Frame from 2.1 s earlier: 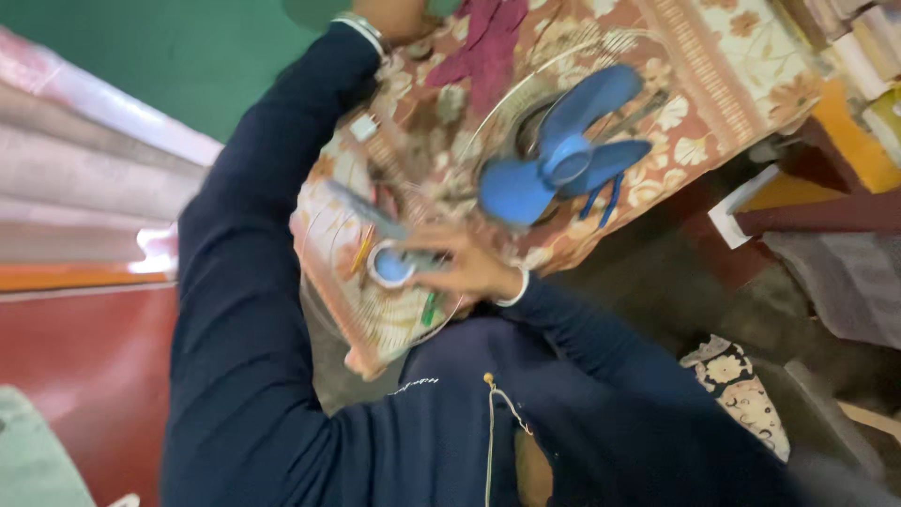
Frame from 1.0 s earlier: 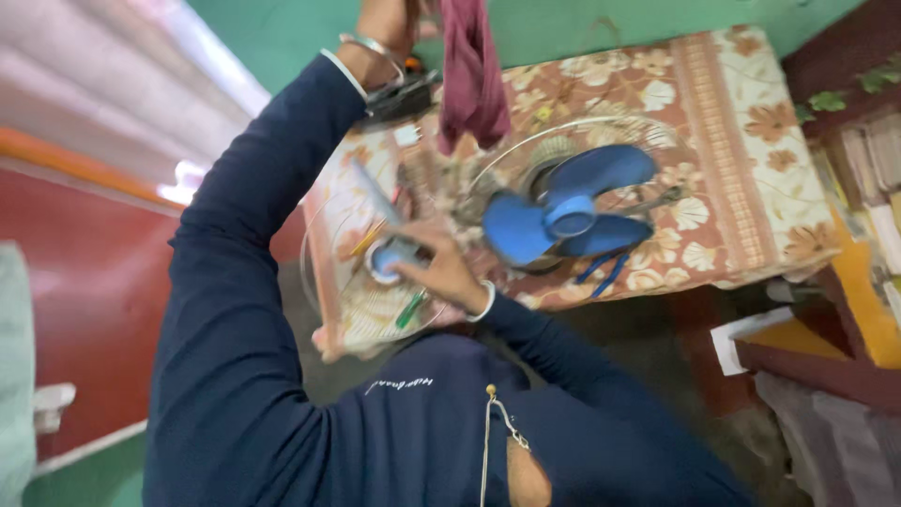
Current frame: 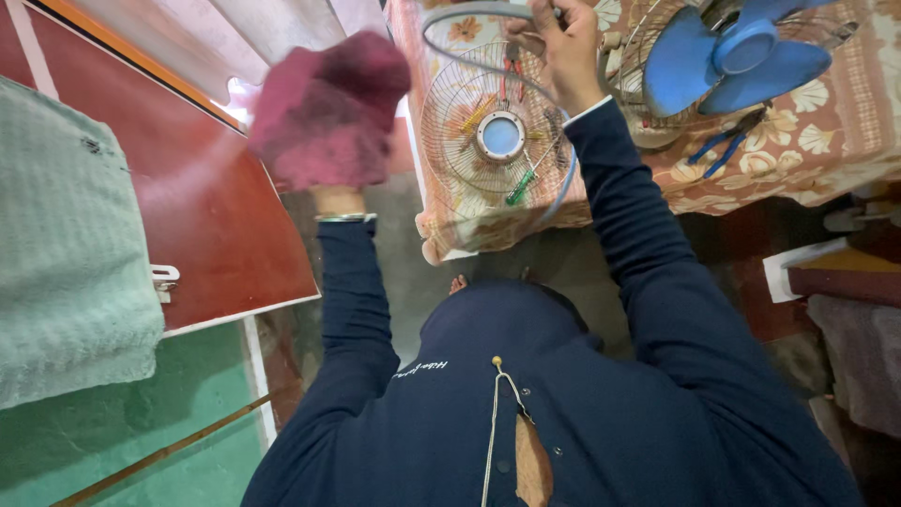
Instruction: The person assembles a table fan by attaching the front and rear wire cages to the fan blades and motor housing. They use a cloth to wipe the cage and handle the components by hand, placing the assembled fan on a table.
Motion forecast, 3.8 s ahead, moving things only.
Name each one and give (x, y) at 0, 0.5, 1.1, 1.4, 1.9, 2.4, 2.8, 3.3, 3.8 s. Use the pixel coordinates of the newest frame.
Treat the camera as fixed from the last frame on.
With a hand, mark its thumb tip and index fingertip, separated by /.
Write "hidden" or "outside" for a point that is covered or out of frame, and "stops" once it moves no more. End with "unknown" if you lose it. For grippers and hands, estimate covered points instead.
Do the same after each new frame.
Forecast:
pink cloth: (329, 113) (513, 51) (486, 75) (495, 66) (483, 62) (494, 77) (474, 87) (489, 82) (484, 95)
blue plastic fan rim strip: (532, 85) (560, 108) (594, 138) (515, 99) (583, 129) (587, 130) (580, 97) (586, 103) (586, 105)
left hand: (345, 122)/(333, 107) (489, 42)/(485, 1) (480, 54)/(484, 21) (486, 66)/(481, 46) (470, 53)/(466, 47) (476, 68)/(475, 55) (459, 64)/(454, 54) (493, 91)/(473, 55) (474, 76)/(459, 79)
right hand: (536, 4)/(522, 2) (513, 20)/(496, 2) (510, 63)/(515, 44) (533, 29)/(530, 15) (507, 82)/(506, 50) (519, 60)/(522, 58) (498, 102)/(500, 102) (534, 70)/(514, 62) (469, 120)/(485, 84)

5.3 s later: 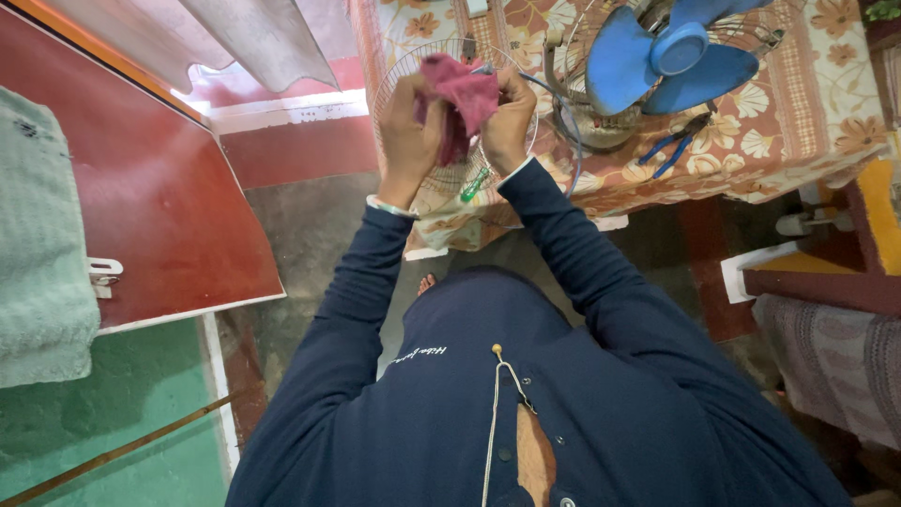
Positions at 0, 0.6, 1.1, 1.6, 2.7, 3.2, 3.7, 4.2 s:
pink cloth: (459, 96) (484, 89) (469, 90) (471, 102) (474, 99) (482, 95) (489, 101) (492, 100)
blue plastic fan rim strip: (556, 99) (563, 100) (566, 107) (560, 102) (522, 74) (508, 42) (517, 42) (548, 34)
left hand: (441, 97)/(430, 92) (470, 80)/(459, 68) (462, 77)/(460, 58) (467, 76)/(465, 55) (477, 76)/(474, 59) (482, 68)/(484, 52) (487, 69)/(491, 50) (497, 68)/(503, 46)
right hand: (465, 87)/(484, 94) (486, 99)/(494, 92) (504, 86)/(499, 71) (478, 77)/(484, 47) (494, 61)/(497, 57) (504, 43)/(506, 40) (529, 26)/(525, 24) outside

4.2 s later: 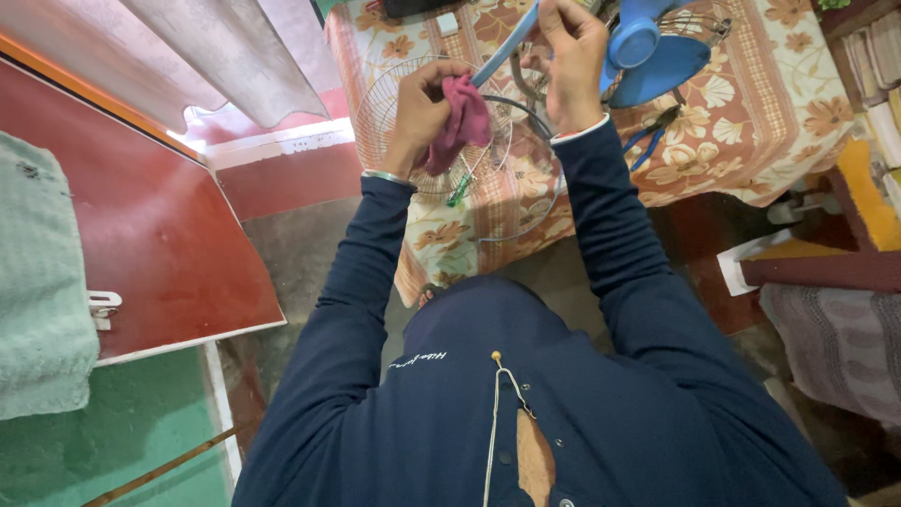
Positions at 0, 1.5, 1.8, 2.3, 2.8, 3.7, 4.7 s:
pink cloth: (462, 118) (505, 145) (513, 131) (543, 151) (549, 187) (590, 258) (574, 252)
blue plastic fan rim strip: (504, 54) (575, 87) (580, 86) (592, 79) (605, 110) (634, 174) (686, 131)
left hand: (463, 88)/(467, 68) (516, 124)/(523, 103) (521, 93)/(509, 92) (554, 130)/(564, 121) (547, 164)/(559, 144) (585, 246)/(581, 250) (571, 231)/(577, 221)
right hand: (544, 6)/(534, 12) outside/(694, 5) (682, 0)/(668, 20) (635, 36)/(601, 48) (646, 69)/(613, 82) (701, 76)/(687, 102) (676, 127)/(643, 172)

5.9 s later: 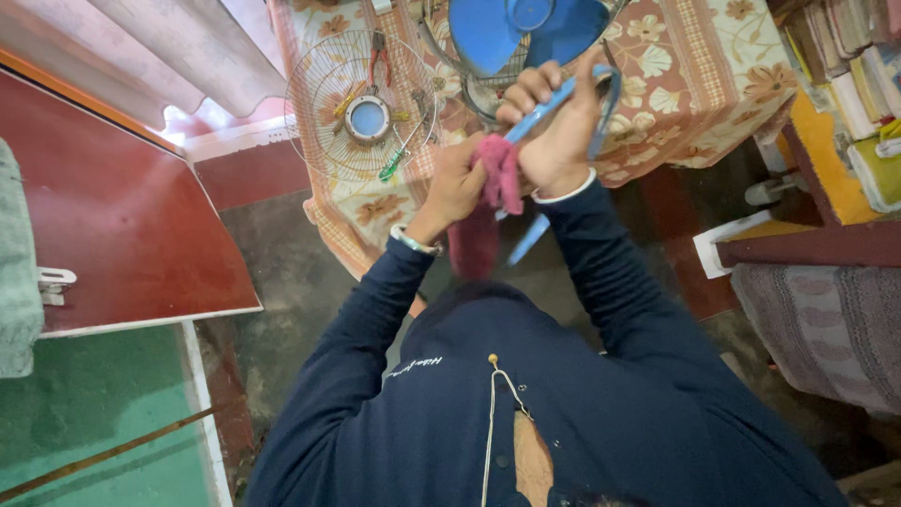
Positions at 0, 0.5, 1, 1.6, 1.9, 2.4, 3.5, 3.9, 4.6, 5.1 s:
pink cloth: (490, 190) (483, 200) (510, 188) (505, 203) (499, 216) (498, 207) (419, 165) (420, 164) (493, 201) (442, 158)
blue plastic fan rim strip: (566, 92) (619, 65) (578, 106) (630, 91) (647, 76) (655, 65) (696, 54) (690, 49) (628, 50) (610, 84)
left hand: (489, 157)/(497, 165) (480, 164)/(489, 172) (502, 164)/(510, 172) (503, 185)/(506, 183) (495, 206)/(508, 186) (482, 186)/(494, 168) (377, 155)/(401, 134) (369, 149)/(400, 128) (491, 166)/(506, 150) (418, 110)/(445, 111)
right hand: (610, 39)/(585, 94) (704, 8)/(658, 43) (646, 19)/(631, 49) (728, 0)/(720, 27) outside/(735, 24) outside/(743, 10) outside/(820, 28) outside/(796, 22) outside/(694, 21) outside/(671, 31)

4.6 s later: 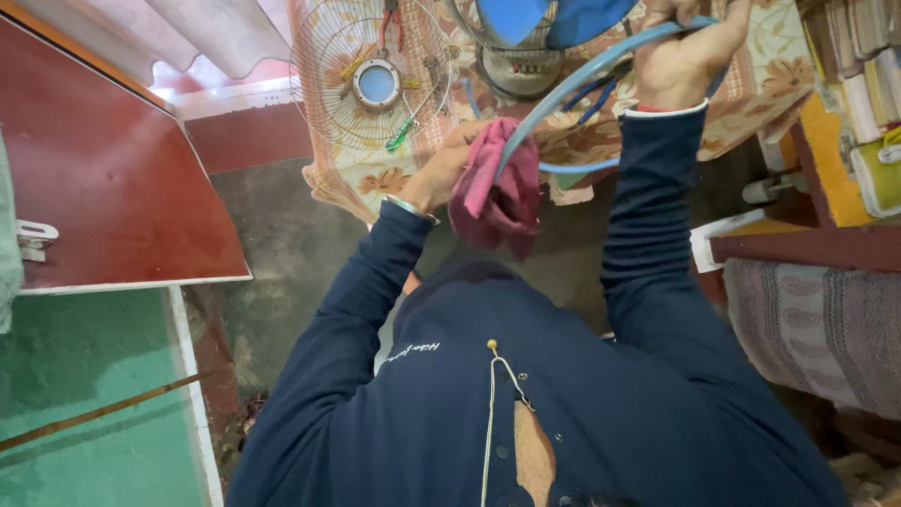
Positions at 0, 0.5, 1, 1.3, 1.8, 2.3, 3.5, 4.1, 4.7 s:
pink cloth: (497, 186) (447, 137) (430, 116) (453, 100) (508, 174) (491, 175) (481, 215) (450, 169) (439, 169)
blue plastic fan rim strip: (648, 37) (628, 72) (681, 85) (643, 88) (571, 64) (543, 103) (562, 135) (522, 77) (476, 65)
left hand: (498, 150)/(515, 133) (425, 85)/(453, 87) (375, 73)/(413, 61) (453, 105)/(448, 70) (501, 140)/(508, 144) (488, 154)/(497, 164) (471, 188)/(483, 195) (450, 167)/(453, 143) (435, 174)/(440, 170)
right hand: outside/(719, 11) outside/(698, 19) outside/(770, 34) outside/(725, 27) (572, 55)/(547, 73) (546, 94)/(529, 108) (578, 100)/(566, 102) (478, 141)/(485, 138) (465, 159)/(460, 140)

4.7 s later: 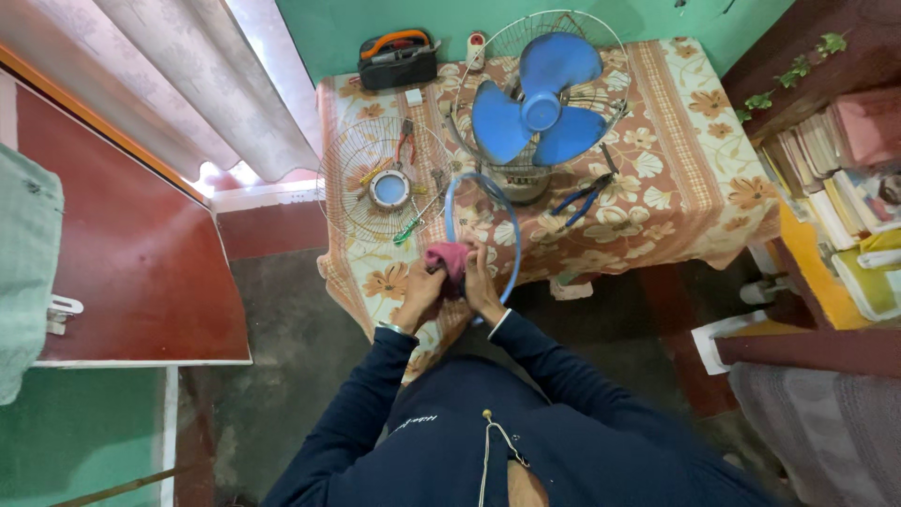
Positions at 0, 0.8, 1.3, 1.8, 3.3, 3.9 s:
pink cloth: (449, 263) (455, 273) (436, 239) (426, 216) (425, 216) (431, 235)
blue plastic fan rim strip: (481, 179) (444, 156) (412, 127) (400, 152) (394, 150) (443, 230)
left hand: (445, 268)/(450, 264) (454, 267)/(462, 253) (420, 207)/(428, 197) (411, 183)/(423, 175) (421, 194)/(419, 175) (410, 198)/(415, 188)
right hand: (473, 254)/(468, 238) (479, 269)/(464, 244) (469, 282)/(469, 251) (469, 286)/(473, 268) (460, 299)/(462, 274) (474, 273)/(464, 264)

